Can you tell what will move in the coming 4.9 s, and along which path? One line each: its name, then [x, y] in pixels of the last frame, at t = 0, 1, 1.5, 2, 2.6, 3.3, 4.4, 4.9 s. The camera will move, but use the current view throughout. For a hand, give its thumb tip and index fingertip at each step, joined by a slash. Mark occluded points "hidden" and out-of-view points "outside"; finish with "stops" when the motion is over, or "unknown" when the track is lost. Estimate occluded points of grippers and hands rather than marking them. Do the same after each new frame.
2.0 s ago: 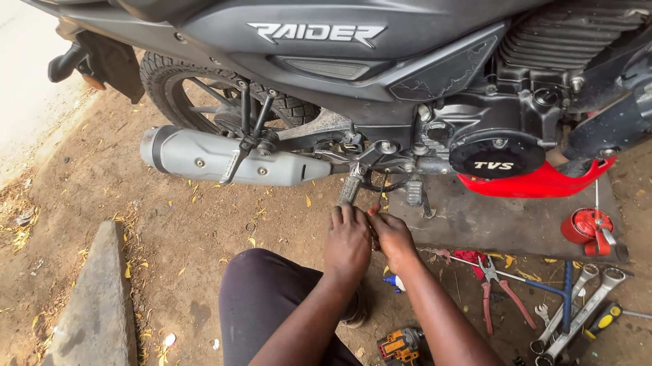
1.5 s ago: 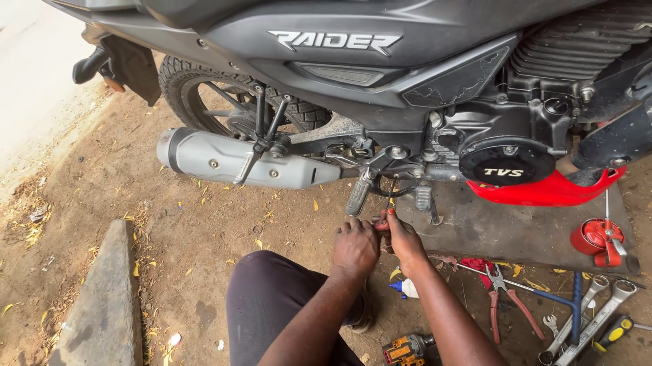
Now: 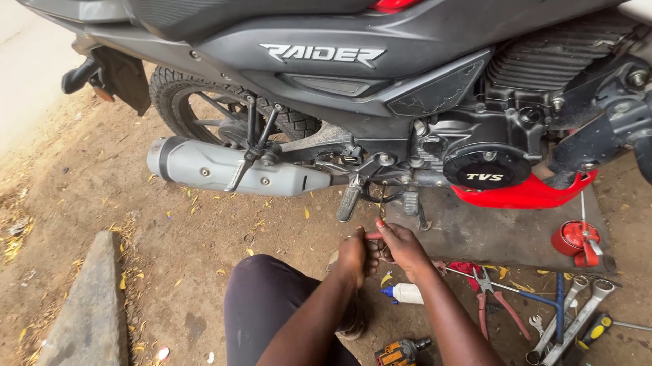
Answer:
red-handled T-wrench: [381, 219] [379, 225] [374, 229] [371, 231] [372, 227] [366, 235] [423, 218] [418, 216]
left hand: [354, 227]/[374, 242] [367, 236]/[377, 255] [328, 182]/[330, 198] [343, 174]/[346, 192] [349, 176]/[349, 194] [371, 196]/[360, 205] [433, 230]/[422, 232] [434, 229]/[416, 231]
right hand: [379, 226]/[377, 237] [385, 227]/[364, 233] [374, 225]/[369, 228] [370, 228]/[367, 234] [366, 221]/[370, 232] [367, 245]/[358, 246] [412, 241]/[415, 226] [413, 233]/[413, 227]

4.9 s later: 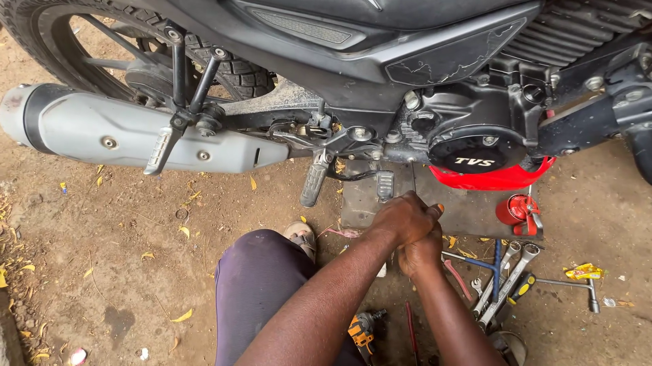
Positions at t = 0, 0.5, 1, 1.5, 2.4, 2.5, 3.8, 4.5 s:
red-handled T-wrench: [416, 191] [416, 192] [418, 193] [414, 195] [428, 193] [426, 193] hidden [420, 175]
left hand: [440, 208]/[413, 207] [433, 212]/[412, 205] [427, 188]/[422, 211] [428, 207]/[421, 223] [429, 197]/[435, 196] [428, 196]/[422, 195] [405, 179]/[424, 177] [455, 196]/[422, 193]
right hand: [410, 210]/[407, 202] [423, 207]/[412, 197] [403, 229]/[407, 231] [416, 229]/[420, 210] [437, 211]/[443, 199] [439, 216]/[444, 201] [397, 178]/[407, 180] [430, 195]/[413, 198]

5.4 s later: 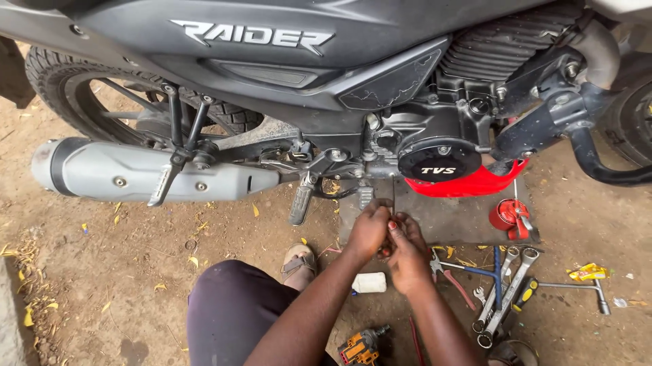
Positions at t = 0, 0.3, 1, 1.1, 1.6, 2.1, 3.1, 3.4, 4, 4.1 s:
left hand: [382, 208]/[392, 205] [404, 207]/[383, 193] [390, 243]/[385, 237] [389, 240]/[386, 233] [409, 231]/[398, 218] [419, 222]/[394, 215] [417, 228]/[401, 225] [396, 219]/[401, 214] [408, 227]/[397, 224] [403, 244]/[393, 226]
right hand: [394, 224]/[395, 216] [397, 223]/[395, 234] [413, 220]/[415, 222] [412, 220]/[412, 223] [403, 221]/[394, 226] [409, 236]/[378, 230] [401, 235]/[373, 228] [393, 234]/[396, 252] [417, 229]/[419, 220] [416, 229]/[417, 219]

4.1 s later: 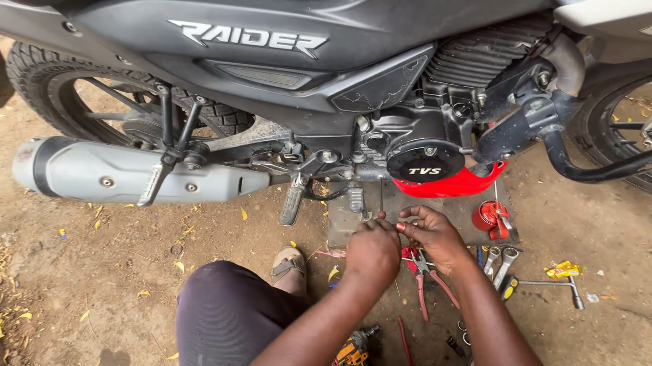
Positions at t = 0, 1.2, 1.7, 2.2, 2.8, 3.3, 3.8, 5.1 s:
left hand: [388, 242]/[377, 224] [371, 241]/[361, 231] [373, 231]/[379, 249] [386, 249]/[359, 228] [369, 230]/[389, 267] [376, 238]/[372, 256] [367, 233]/[357, 247] [380, 259]/[367, 221]
right hand: [400, 227]/[400, 218] [380, 220]/[371, 223] [380, 219]/[364, 226] [381, 220]/[371, 221] [383, 216]/[378, 225] [375, 216]/[376, 228] [383, 226]/[375, 225] [381, 220]/[370, 222]

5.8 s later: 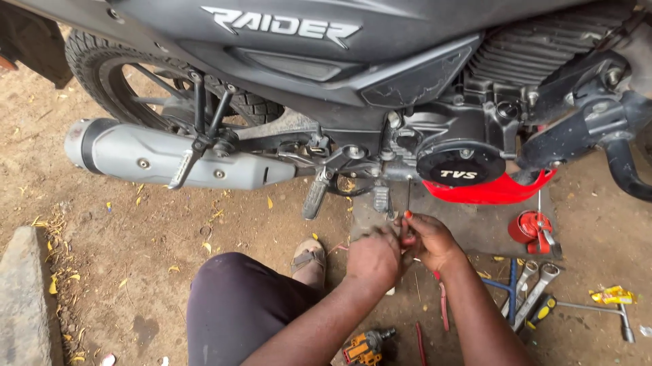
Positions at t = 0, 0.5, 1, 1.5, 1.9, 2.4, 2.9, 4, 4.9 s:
red-handled T-wrench: [407, 211] [402, 215] [403, 208] [402, 212] [404, 209] [401, 213] [387, 209] [395, 309] [391, 330]
left hand: [413, 251]/[386, 224] [413, 238]/[434, 274] [401, 241]/[387, 235] [397, 226]/[417, 271] [402, 248]/[392, 228] [397, 229]/[383, 255] [360, 173]/[344, 174] [360, 172]/[347, 168] [362, 174]/[348, 169]
right hand: [409, 213]/[401, 224] [411, 219]/[405, 219] [406, 211]/[406, 220] [408, 224]/[404, 220] [404, 213]/[409, 229] [407, 221]/[402, 220] [403, 209]/[389, 206] [400, 320]/[406, 324] [397, 177]/[393, 184]

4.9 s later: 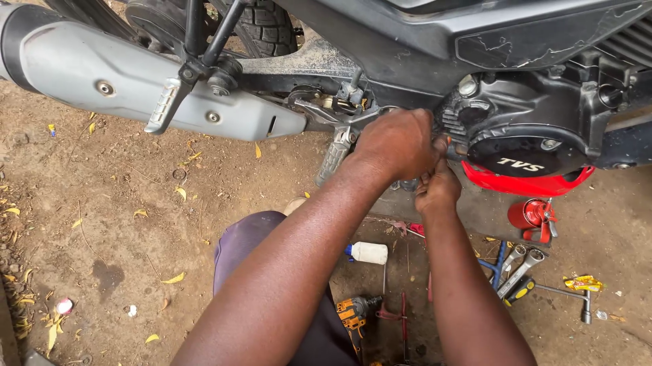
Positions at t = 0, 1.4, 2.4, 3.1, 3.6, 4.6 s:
left hand: [448, 143]/[420, 132] [398, 188]/[387, 188] [386, 142]/[388, 150] [377, 141]/[382, 147] [371, 144]/[373, 148] [375, 141]/[384, 144]
right hand: [444, 146]/[434, 153] [442, 233]/[445, 243] [510, 330]/[512, 322] [506, 333]/[509, 329] [504, 335]/[505, 329] [516, 341]/[517, 335]

